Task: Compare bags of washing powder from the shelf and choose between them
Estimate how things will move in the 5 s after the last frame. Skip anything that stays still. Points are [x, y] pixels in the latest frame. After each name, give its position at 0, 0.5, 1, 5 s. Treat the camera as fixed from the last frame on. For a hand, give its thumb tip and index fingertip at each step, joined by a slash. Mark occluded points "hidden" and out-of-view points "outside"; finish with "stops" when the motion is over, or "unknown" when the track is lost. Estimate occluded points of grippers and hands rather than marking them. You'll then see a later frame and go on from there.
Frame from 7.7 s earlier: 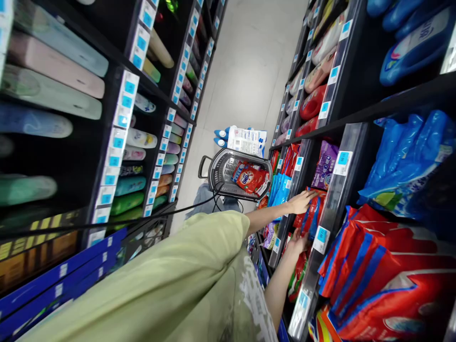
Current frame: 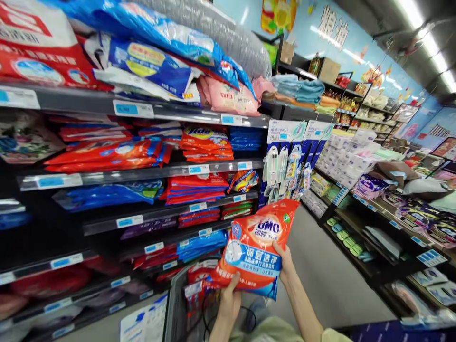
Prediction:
large orange OMO washing powder bag: [256, 249] [251, 246] [256, 251] [250, 275]
left hand: [239, 269]/[232, 257] [232, 279]/[230, 268] [211, 276]/[224, 267] [239, 276]/[236, 268]

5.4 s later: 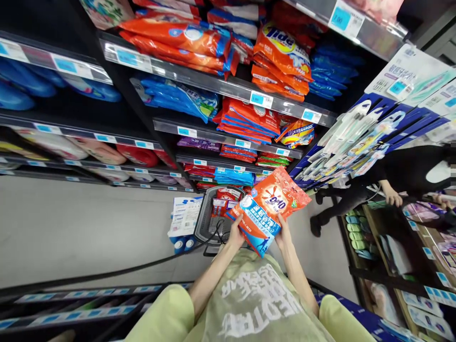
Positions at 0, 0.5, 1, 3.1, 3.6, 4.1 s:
large orange OMO washing powder bag: [269, 210] [271, 209] [270, 209] [260, 221] [260, 218] [255, 222]
left hand: [244, 215]/[247, 212] [244, 217]/[247, 213] [238, 214]/[246, 212] [248, 238]/[247, 226] unknown
right hand: [278, 215]/[278, 209] [275, 213]/[277, 206] [279, 212]/[280, 207] [269, 241]/[269, 231] [270, 231]/[270, 225] [265, 232]/[265, 221]

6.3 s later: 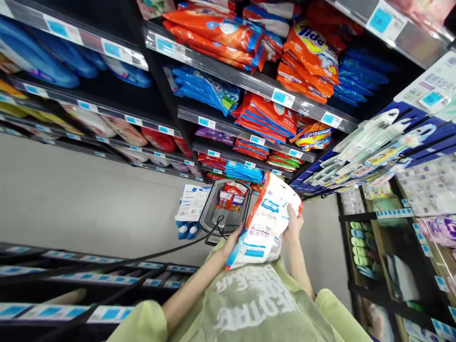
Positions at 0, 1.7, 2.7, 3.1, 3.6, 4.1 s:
right hand: [288, 204]/[289, 205] [270, 243]/[272, 232] [274, 244]/[278, 228] [278, 247]/[278, 231] [275, 241]/[276, 225] [281, 232]/[277, 224]

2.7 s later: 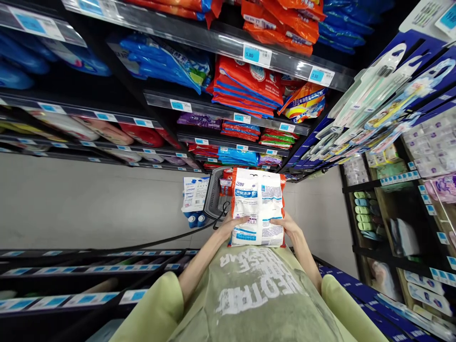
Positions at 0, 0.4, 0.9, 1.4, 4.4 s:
large orange OMO washing powder bag: [258, 207] [261, 208] [261, 203] [261, 203] [269, 183]
left hand: [251, 219]/[249, 205] [247, 218]/[251, 207] [248, 221]/[250, 210] [242, 201]/[247, 198] [238, 204]/[240, 200]
right hand: [270, 222]/[275, 207] [274, 225]/[275, 210] [271, 220]/[273, 204] [276, 211]/[273, 203] [283, 185]/[289, 180]

